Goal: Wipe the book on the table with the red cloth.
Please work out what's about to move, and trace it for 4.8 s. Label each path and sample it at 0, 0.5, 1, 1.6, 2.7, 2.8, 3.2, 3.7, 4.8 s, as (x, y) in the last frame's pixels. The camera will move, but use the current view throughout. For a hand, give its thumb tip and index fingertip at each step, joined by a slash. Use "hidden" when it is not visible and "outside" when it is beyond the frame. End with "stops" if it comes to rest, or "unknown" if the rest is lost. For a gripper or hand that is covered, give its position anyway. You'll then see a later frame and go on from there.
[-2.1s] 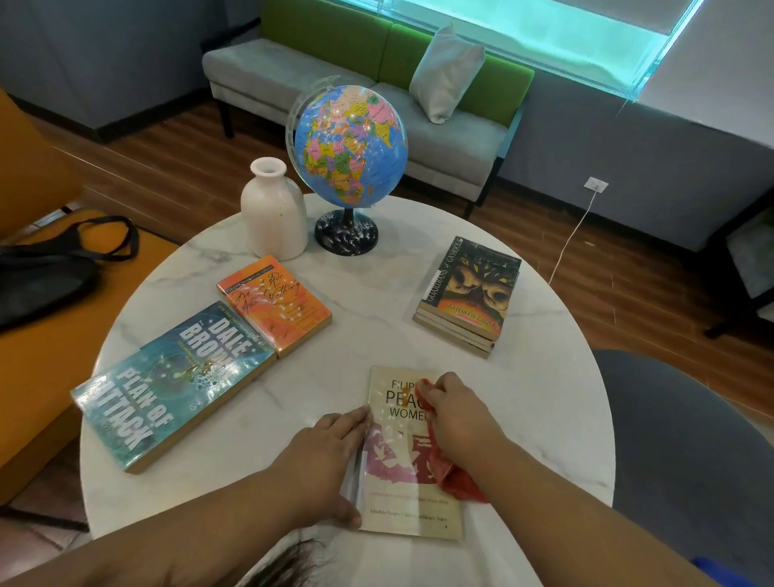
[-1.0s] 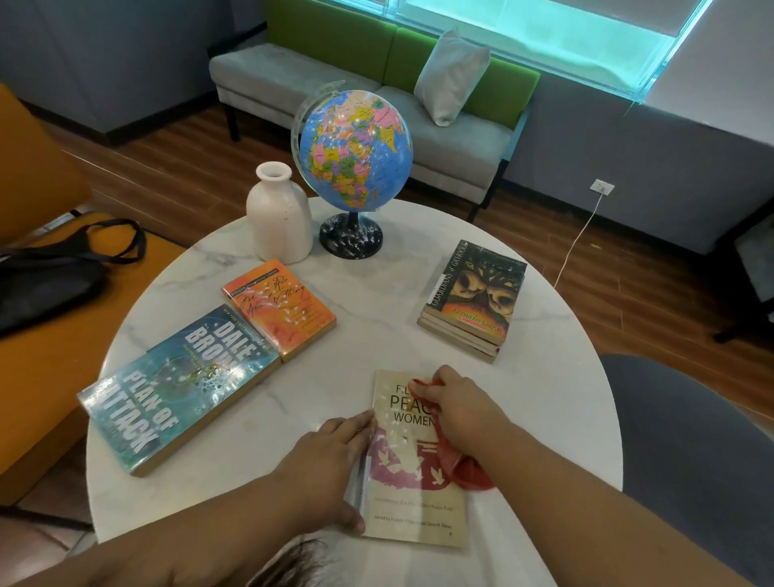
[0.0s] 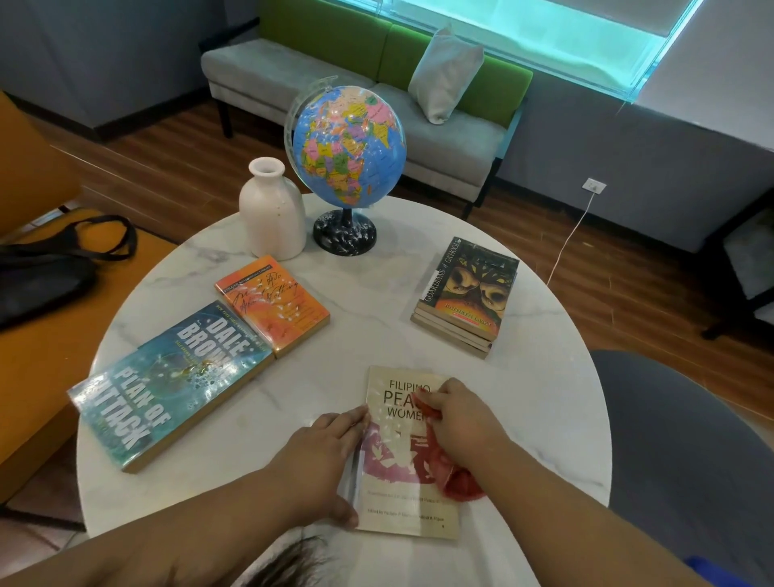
red cloth: (451, 472) (460, 499) (447, 520) (403, 563) (397, 554) (416, 557) (422, 564) (423, 532) (401, 536)
right hand: (421, 401)/(420, 392) (427, 416)/(439, 422) (409, 435)/(415, 441) (360, 526)/(352, 502) (366, 519)/(343, 483) (378, 498)/(362, 476) (389, 523)/(371, 492) (377, 455)/(374, 436) (382, 475)/(363, 431)

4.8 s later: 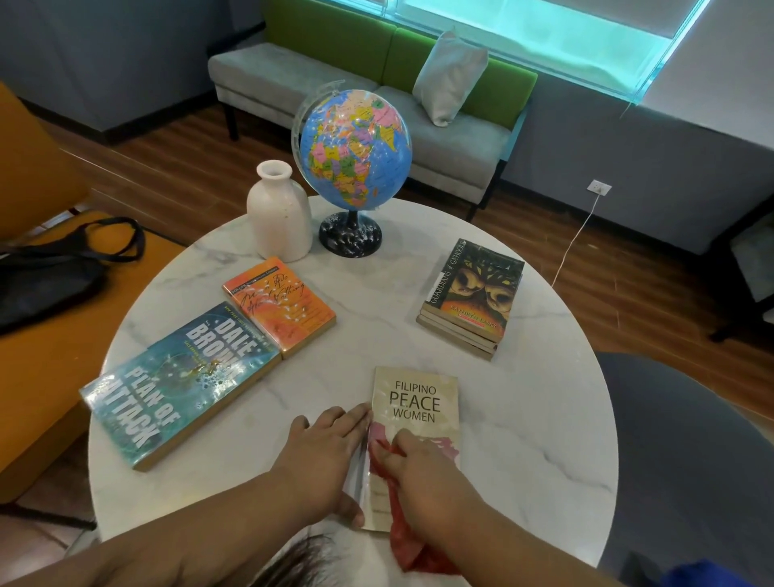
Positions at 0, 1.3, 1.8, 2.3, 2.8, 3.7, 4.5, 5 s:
red cloth: (408, 536) (437, 511) (437, 516) (443, 499) (432, 470) (424, 508) (435, 490) (431, 468)
right hand: (388, 475)/(369, 432) (391, 433)/(398, 414) (397, 432)/(397, 420) (393, 422)/(396, 426) (405, 392)/(399, 377) (369, 458)/(384, 442) (386, 416)/(382, 409) (402, 388)/(392, 372)

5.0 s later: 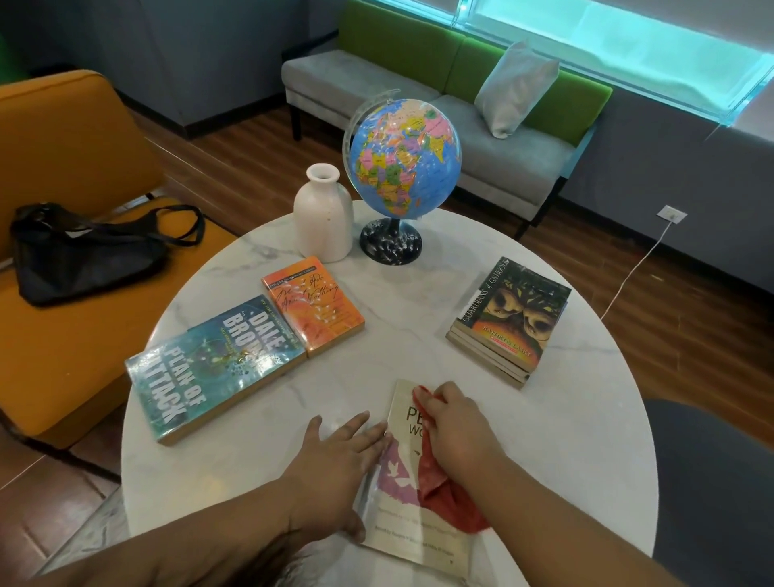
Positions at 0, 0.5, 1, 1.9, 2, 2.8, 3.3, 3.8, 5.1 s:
red cloth: (441, 494) (438, 492) (450, 484) (473, 504) (457, 542) (444, 510) (486, 481) (519, 520) (451, 498)
cream Filipino Peace Women book: (424, 476) (426, 476) (424, 475) (425, 469) (424, 471) (425, 472) (425, 468) (422, 471) (455, 436)
left hand: (372, 530)/(392, 423) (370, 530)/(393, 424) (372, 529)/(374, 421) (371, 531)/(387, 422) (371, 530)/(388, 423) (371, 531)/(388, 423) (371, 526)/(377, 424) (366, 508)/(361, 499) (405, 433)/(410, 421)
right hand: (421, 405)/(413, 387) (409, 417)/(396, 393) (419, 408)/(399, 386) (406, 547)/(380, 538) (424, 496)/(399, 479) (443, 555)/(419, 532) (405, 509)/(376, 482) (435, 530)/(411, 497) (458, 428)/(435, 394)

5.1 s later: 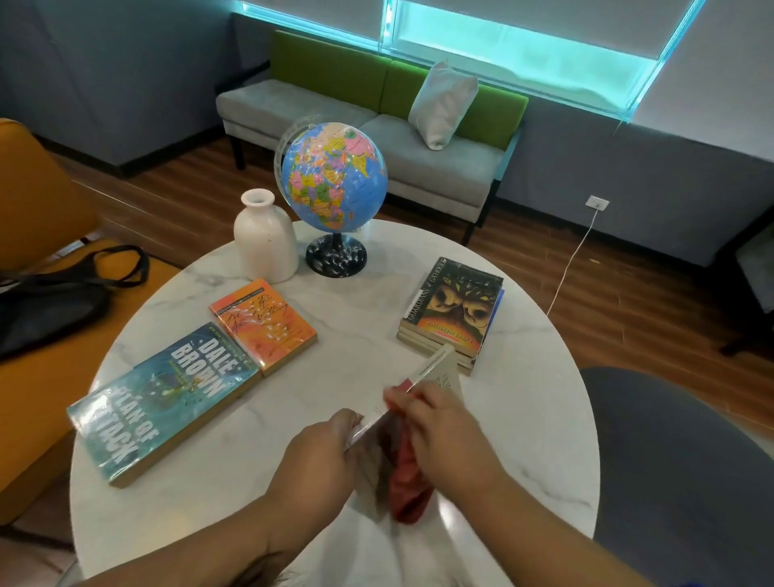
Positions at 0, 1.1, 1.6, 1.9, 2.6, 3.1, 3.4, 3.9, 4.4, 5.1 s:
red cloth: (408, 482) (402, 438) (431, 505) (423, 476) (435, 526) (480, 469) (459, 491) (452, 424) (474, 378) (477, 388)
cream Filipino Peace Women book: (405, 424) (369, 429) (374, 433) (365, 435) (374, 434) (388, 406) (365, 374) (428, 308) (459, 288) (453, 294)
left hand: (359, 429)/(363, 418) (308, 547)/(346, 498) (311, 542)/(347, 500) (308, 545)/(345, 502) (295, 555)/(338, 509) (316, 464)/(345, 419) (302, 363)/(310, 340) (376, 336)/(396, 323) (411, 300)/(422, 288) (392, 320)/(392, 301)
right hand: (407, 416)/(384, 388) (416, 453)/(402, 429) (375, 467)/(356, 446) (383, 417)/(377, 406) (394, 471)/(381, 463) (468, 392)/(463, 412) (439, 426)/(428, 416) (446, 363)/(436, 351) (473, 320)/(476, 313) (481, 326)/(495, 320)

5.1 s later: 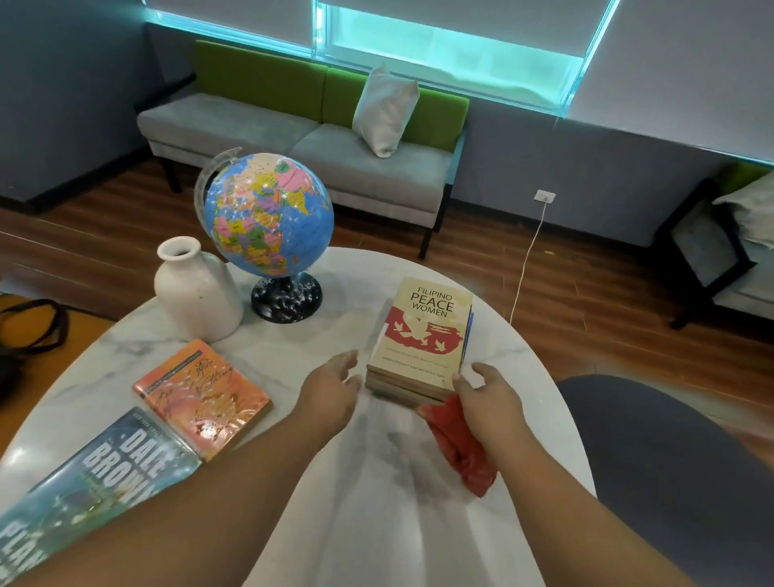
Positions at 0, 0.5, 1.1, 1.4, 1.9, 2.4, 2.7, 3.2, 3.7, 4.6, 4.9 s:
red cloth: (461, 444) (387, 534) (351, 578) outside (352, 542) (357, 532) (361, 539) outside outside (331, 578) (319, 575)
teal Dale Brown book: (91, 490) (122, 495) (207, 538) (289, 532) (309, 533) stops
left hand: (356, 377)/(354, 351) (52, 509)/(40, 473) outside/(109, 514) (198, 574)/(208, 498) outside/(231, 483) stops
right hand: (457, 372)/(470, 359) (371, 449)/(371, 437) (347, 488)/(345, 482) (388, 498)/(384, 503) (344, 534)/(358, 493) (361, 531)/(349, 488) (356, 520)/(349, 485) (353, 517)/(337, 492) (332, 534)/(335, 540) (315, 551)/(306, 554) (303, 558)/(305, 564)

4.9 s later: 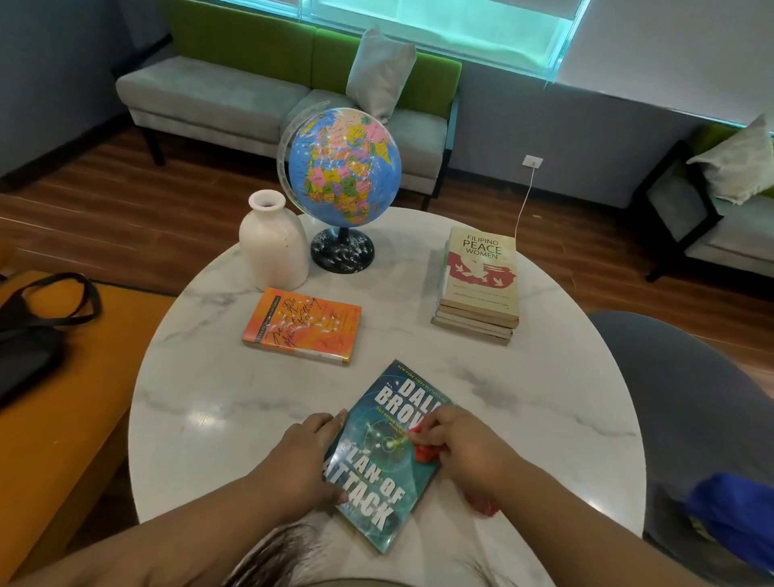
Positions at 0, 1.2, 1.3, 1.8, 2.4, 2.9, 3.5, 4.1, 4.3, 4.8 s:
red cloth: (438, 458) (499, 463) (437, 461) (496, 467) (468, 477) (449, 457) (448, 454) (456, 448) (452, 453) (458, 458)
right hand: (420, 449)/(425, 451) (431, 464)/(408, 468) (438, 448)/(425, 447) (423, 481)/(421, 489) (420, 403)/(417, 403) (413, 392)/(415, 400) (399, 377)/(403, 387) (395, 380)/(400, 382) (377, 387)/(383, 386) (397, 392)/(404, 393)

